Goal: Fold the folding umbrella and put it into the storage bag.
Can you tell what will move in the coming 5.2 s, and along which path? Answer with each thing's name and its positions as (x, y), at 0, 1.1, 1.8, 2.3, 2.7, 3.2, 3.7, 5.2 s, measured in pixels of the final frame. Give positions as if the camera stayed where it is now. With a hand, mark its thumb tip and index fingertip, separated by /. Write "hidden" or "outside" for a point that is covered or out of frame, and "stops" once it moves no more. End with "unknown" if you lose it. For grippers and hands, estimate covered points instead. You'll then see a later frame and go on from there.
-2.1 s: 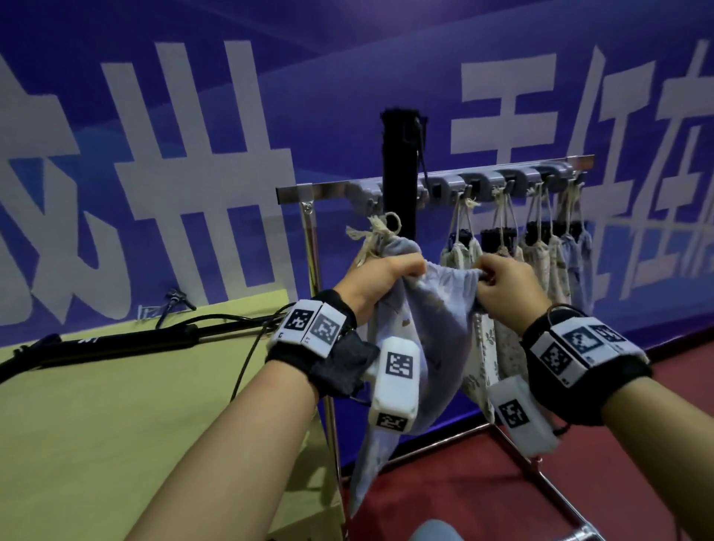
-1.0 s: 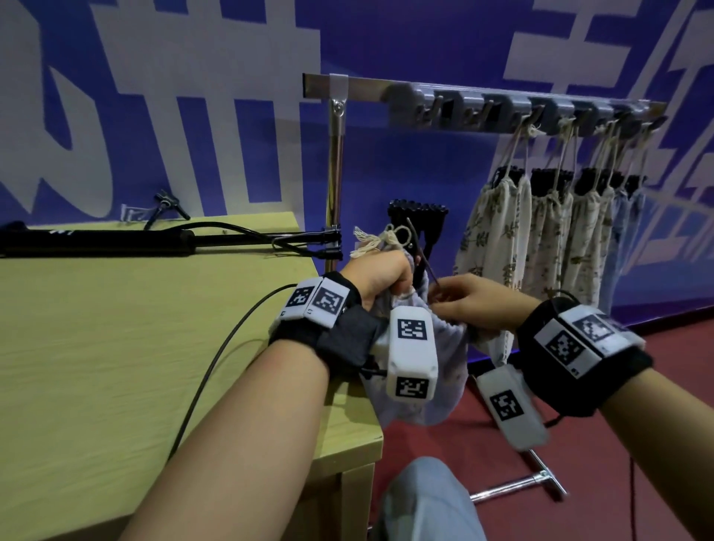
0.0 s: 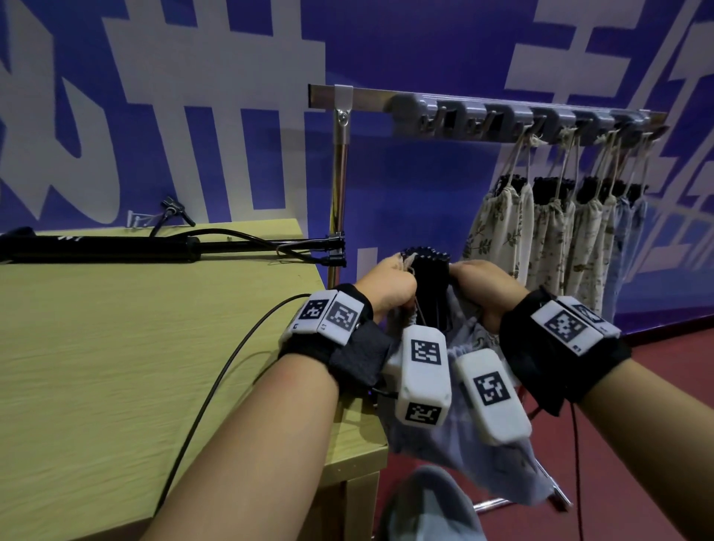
black folding umbrella: (430, 292) (462, 355) (472, 343) (444, 332) (473, 305) (491, 318) (487, 308) (420, 277)
light blue floral drawstring bag: (460, 418) (454, 393) (470, 379) (470, 389) (456, 375) (452, 377) (452, 376) (457, 382)
left hand: (404, 299)/(431, 278) (365, 280)/(380, 272) (376, 310)/(369, 318) (386, 293)/(395, 303) (394, 271)/(397, 248) (409, 265)/(412, 235) (413, 270)/(423, 233) (385, 258)/(383, 240)
right hand: (436, 272)/(435, 276) (495, 301)/(470, 301) (524, 300)/(520, 313) (530, 323)/(522, 322) (530, 324)/(532, 334) (523, 347)/(531, 345) (516, 326)/(519, 334) (488, 245)/(483, 250)

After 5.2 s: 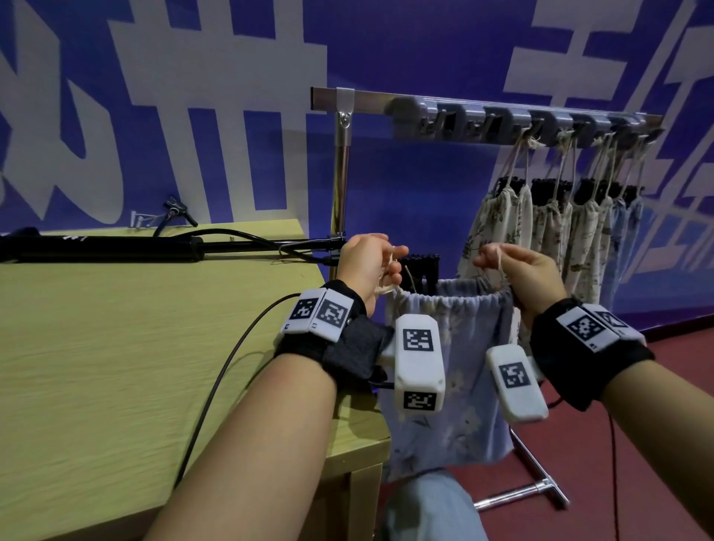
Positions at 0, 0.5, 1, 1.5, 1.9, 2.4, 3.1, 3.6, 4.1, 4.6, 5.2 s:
black folding umbrella: (421, 277) (420, 275) (431, 273) (440, 273) (446, 270) (427, 226) (393, 282) (403, 294) (411, 305) (409, 300) (422, 310)
light blue floral drawstring bag: (457, 379) (452, 367) (451, 367) (457, 393) (457, 378) (447, 338) (392, 387) (395, 429) (401, 443) (435, 380) (433, 398)
left hand: (386, 258)/(385, 240) (400, 252)/(408, 224) (394, 262)/(403, 215) (402, 254)/(382, 205) (399, 244)/(407, 211) (363, 221)/(361, 209) (361, 235)/(378, 238) (383, 229)/(400, 233) (409, 236)/(421, 238) (388, 241)/(397, 240) (401, 252)/(405, 252)
right hand: (487, 245)/(482, 250) (488, 262)/(471, 246) (477, 245)/(471, 235) (479, 237)/(470, 260) (485, 250)/(471, 225) (519, 211)/(497, 229) (470, 270)/(465, 269) (419, 293)/(418, 323) (429, 326)/(431, 337) (446, 289)/(421, 273) (428, 276)/(422, 289)

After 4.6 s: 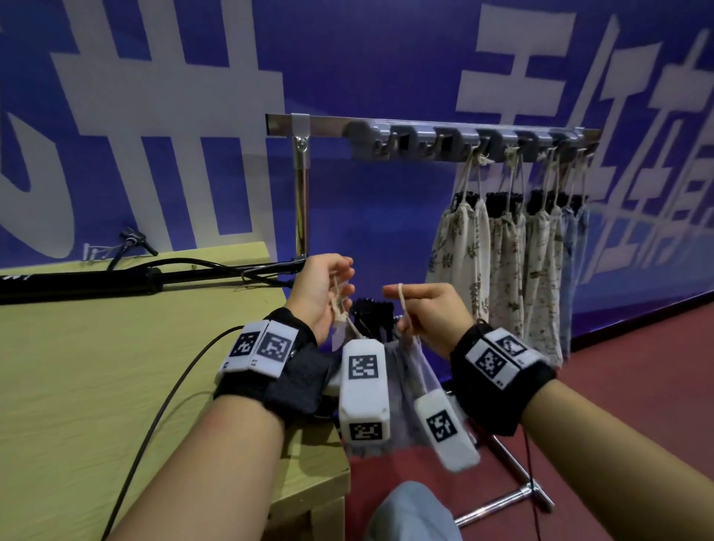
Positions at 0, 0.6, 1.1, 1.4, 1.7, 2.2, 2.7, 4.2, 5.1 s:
black folding umbrella: (373, 320) (386, 330) (379, 331) (390, 325) (386, 320) (386, 336) (376, 334) (363, 335) (420, 232)
light blue floral drawstring bag: (402, 399) (402, 417) (411, 423) (410, 416) (405, 407) (413, 403) (409, 439) (411, 400) (443, 290)
left hand: (347, 263)/(355, 263) (361, 273)/(364, 274) (353, 268)/(356, 269) (357, 269)/(361, 270) (355, 273)/(358, 272) (371, 326)/(378, 317) (371, 323)/(361, 327) (367, 289)/(369, 284) (435, 187)/(432, 161)
right hand: (409, 306)/(384, 292) (390, 294)/(386, 307) (377, 297)/(388, 316) (395, 282)/(400, 306) (428, 287)/(406, 283) (400, 278)/(400, 287) (372, 266)/(397, 279) (392, 284)/(369, 285) (427, 212)/(417, 200)

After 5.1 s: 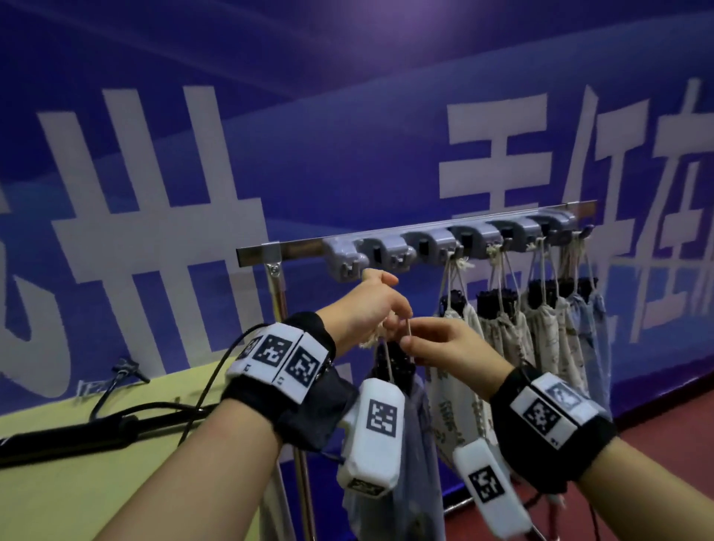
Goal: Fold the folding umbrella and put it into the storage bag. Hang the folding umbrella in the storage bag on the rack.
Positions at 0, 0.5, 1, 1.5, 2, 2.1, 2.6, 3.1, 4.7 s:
black folding umbrella: (393, 366) (431, 305) (408, 313) (406, 313) (406, 313) (406, 313) (406, 313) hidden hidden
light blue floral drawstring bag: (411, 463) (461, 400) (423, 403) (321, 458) stops
black air pump with hose: (84, 437) (84, 437) (84, 437) (84, 437) (84, 437) (84, 437) (84, 437) (121, 423) (70, 444)
left hand: (403, 314)/(398, 283) (406, 280)/(421, 255) (393, 295)/(388, 273) (345, 335)/(347, 315) (247, 359)/(250, 339) (214, 372)/(219, 352) (63, 469)/(62, 465) (21, 479)/(36, 475) outside
right hand: (399, 341)/(386, 328) (429, 275)/(429, 277) (404, 287)/(405, 284) (419, 323)/(410, 316) (327, 342)/(310, 342) (294, 348)/(276, 348) (156, 437)/(144, 435) (164, 402)/(166, 417) (179, 410)/(172, 423)

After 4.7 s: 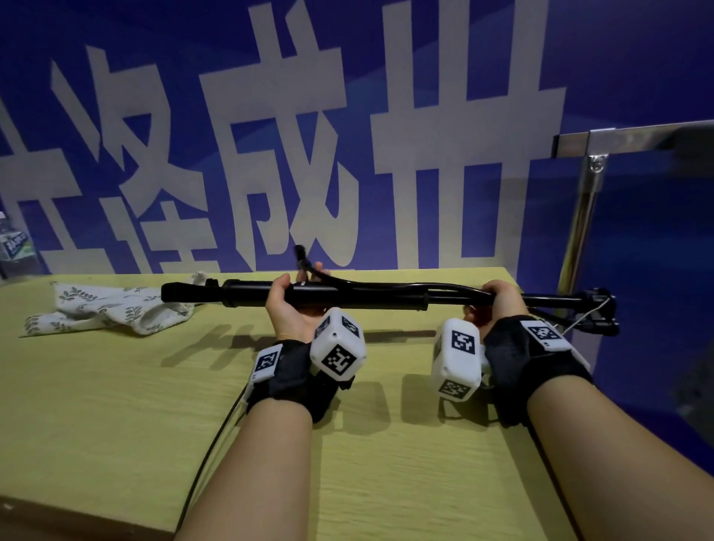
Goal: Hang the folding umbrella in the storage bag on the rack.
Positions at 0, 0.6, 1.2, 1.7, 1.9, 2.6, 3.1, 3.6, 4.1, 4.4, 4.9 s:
black air pump with hose: (379, 296) (329, 310) (331, 304) (333, 299) (342, 298) (352, 296) (350, 306) (348, 300) (358, 294) (364, 288) (368, 280)
right hand: (476, 290)/(474, 298) (553, 278)/(543, 285) unknown

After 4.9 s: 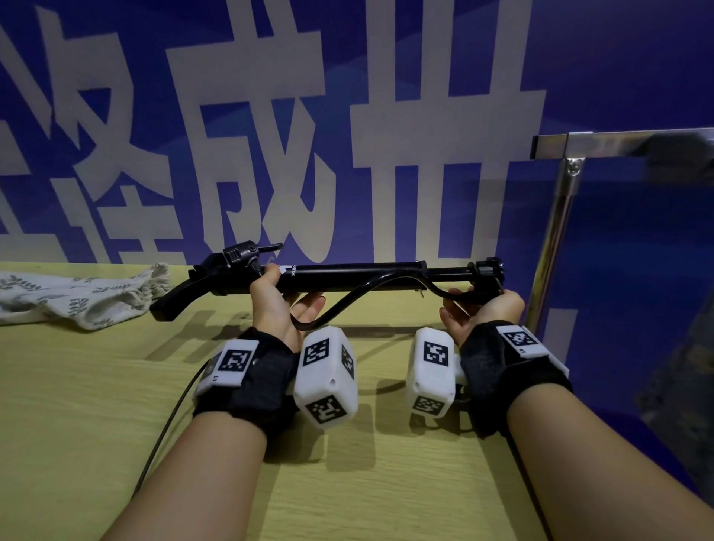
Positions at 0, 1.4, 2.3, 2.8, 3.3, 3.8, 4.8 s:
black air pump with hose: (340, 277) (337, 239) (446, 275) (447, 290) (428, 290) (434, 290) (465, 303)
left hand: (283, 264)/(292, 268) (281, 242)/(307, 241) (347, 268)/(381, 302) (295, 255)/(292, 244) (255, 271)/(250, 273) (288, 265)/(290, 263) (328, 287)/(326, 288)
right hand: (484, 292)/(463, 288) (446, 224)/(397, 237) (443, 253)/(439, 261) (437, 271)/(447, 278) (420, 297)/(431, 282) (428, 278)/(439, 282) (463, 280)/(475, 300)

